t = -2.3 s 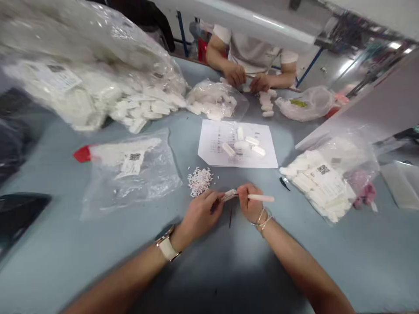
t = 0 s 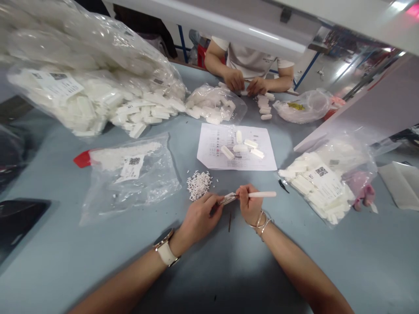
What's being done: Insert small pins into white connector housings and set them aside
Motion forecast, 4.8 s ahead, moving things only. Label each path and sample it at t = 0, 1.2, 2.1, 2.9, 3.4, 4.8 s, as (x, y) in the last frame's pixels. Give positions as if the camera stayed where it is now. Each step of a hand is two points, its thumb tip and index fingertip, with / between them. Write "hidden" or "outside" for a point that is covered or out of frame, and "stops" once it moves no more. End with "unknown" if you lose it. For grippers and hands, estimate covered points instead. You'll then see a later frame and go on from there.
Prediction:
pale pink-handled pick tool: (259, 194) (256, 199) (254, 193) (256, 200) (249, 195) (254, 201)

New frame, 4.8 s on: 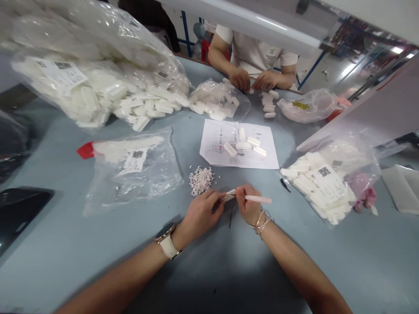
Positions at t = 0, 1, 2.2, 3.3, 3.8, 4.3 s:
pale pink-handled pick tool: (255, 199) (249, 199) (243, 205) (256, 192) stops
right hand: (238, 189)/(235, 196) (231, 190)/(231, 198) (228, 191)/(231, 200) (239, 185)/(237, 195) stops

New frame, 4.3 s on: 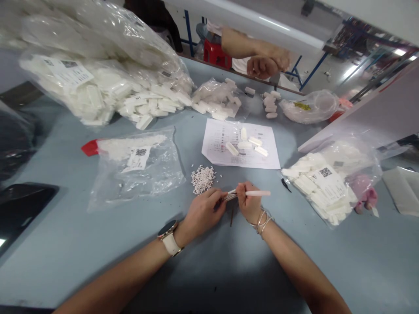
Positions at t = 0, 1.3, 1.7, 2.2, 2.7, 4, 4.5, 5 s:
pale pink-handled pick tool: (255, 193) (252, 201) (260, 198) (254, 200) (251, 199) (251, 202) (262, 188) (269, 183)
white connector housing: (230, 194) (229, 195) (230, 195) (230, 195) (228, 195) (230, 192) (245, 171) (251, 174)
right hand: (239, 186)/(237, 195) (236, 191)/(235, 199) (241, 189)/(237, 196) (235, 192)/(233, 199) (233, 193)/(232, 200) (229, 192)/(243, 196) (251, 172)/(258, 181) (256, 172)/(265, 178)

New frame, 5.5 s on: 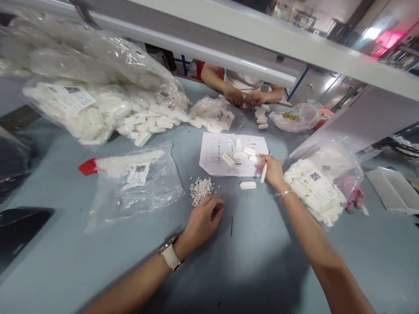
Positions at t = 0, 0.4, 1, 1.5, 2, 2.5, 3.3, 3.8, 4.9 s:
pale pink-handled pick tool: (264, 171) (268, 174) (266, 167) (246, 163) (243, 168) (244, 221) (264, 187) (266, 189) (238, 198)
white connector housing: (255, 160) (248, 170) (248, 179) stops
white connector housing: (249, 151) (249, 151) (249, 151) (238, 154) (231, 157) (224, 205) (225, 205) (225, 205) (228, 210)
white connector housing: (240, 155) (240, 155) (240, 155) (231, 156) (220, 158) stops
white connector housing: (228, 160) (228, 160) (228, 160) (226, 160) (216, 161) stops
right hand: (258, 166)/(264, 166) (254, 173)/(262, 173) (254, 163)/(261, 164) (239, 163)/(243, 161) (235, 163)/(238, 162) (226, 212)/(232, 215) (255, 180)/(258, 184) (255, 181)/(261, 185) (228, 187)/(229, 192)

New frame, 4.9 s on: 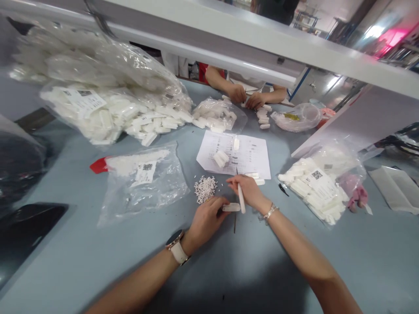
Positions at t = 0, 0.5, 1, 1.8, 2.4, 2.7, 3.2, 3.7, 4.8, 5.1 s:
pale pink-handled pick tool: (241, 196) (237, 196) (238, 198) (233, 199) (248, 187) (252, 184) (253, 204) (247, 211) (247, 213) (243, 215)
white connector housing: (231, 208) (227, 202) (237, 218) (237, 216) (232, 206) (229, 201) stops
left hand: (227, 209)/(228, 207) (217, 206)/(222, 202) (234, 220)/(234, 219) (234, 221)/(233, 219) (230, 210)/(227, 207) (228, 205)/(224, 201) stops
right hand: (231, 185)/(232, 190) (225, 186)/(230, 192) (223, 189)/(231, 192) (225, 187)/(224, 191) (229, 182)/(242, 183) (232, 179)/(245, 179) (233, 194)/(246, 195) (230, 196)/(241, 203) (231, 198)/(241, 203) (230, 199)/(238, 206)

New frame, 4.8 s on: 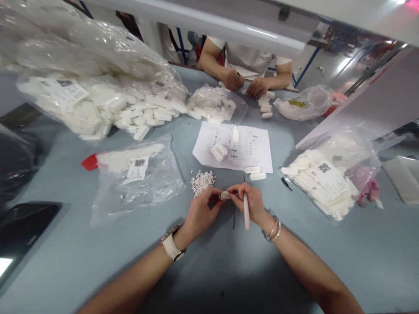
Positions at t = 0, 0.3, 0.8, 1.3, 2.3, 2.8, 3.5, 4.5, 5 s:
pale pink-handled pick tool: (246, 209) (243, 211) (242, 209) (239, 220) (249, 204) (241, 211) (235, 217) (234, 216) (253, 204)
left hand: (224, 199)/(224, 196) (224, 200)/(224, 197) (223, 200)/(224, 197) (223, 200)/(223, 197) (221, 200)/(220, 196) (221, 200)/(221, 196) (222, 197)/(219, 195) (222, 199)/(221, 196) (219, 200)/(220, 204)
right hand: (229, 194)/(240, 199) (229, 195)/(237, 202) (227, 193)/(236, 201) (229, 199)/(226, 205) (232, 189)/(243, 195) (229, 194)/(231, 200) (230, 202)/(226, 203) (232, 204)/(228, 202) (244, 189)/(252, 192)

